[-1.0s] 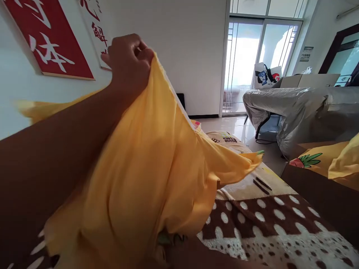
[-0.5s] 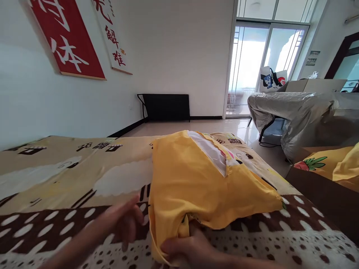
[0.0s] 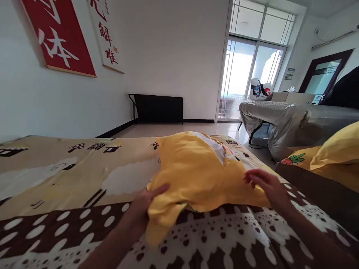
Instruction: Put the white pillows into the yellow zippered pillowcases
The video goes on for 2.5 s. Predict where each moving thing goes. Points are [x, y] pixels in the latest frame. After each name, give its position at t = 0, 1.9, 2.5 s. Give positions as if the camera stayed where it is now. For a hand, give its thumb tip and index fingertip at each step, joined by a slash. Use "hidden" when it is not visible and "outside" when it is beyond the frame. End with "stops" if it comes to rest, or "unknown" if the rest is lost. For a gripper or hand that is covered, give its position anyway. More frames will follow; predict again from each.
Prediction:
pillow in yellow zippered pillowcase: [199, 173] [193, 196] [193, 195]
left hand: [173, 190]/[174, 188] [142, 241]/[149, 235] [146, 224]/[143, 232]
right hand: [245, 186]/[241, 186] [252, 208]/[251, 210] [246, 206]/[242, 207]

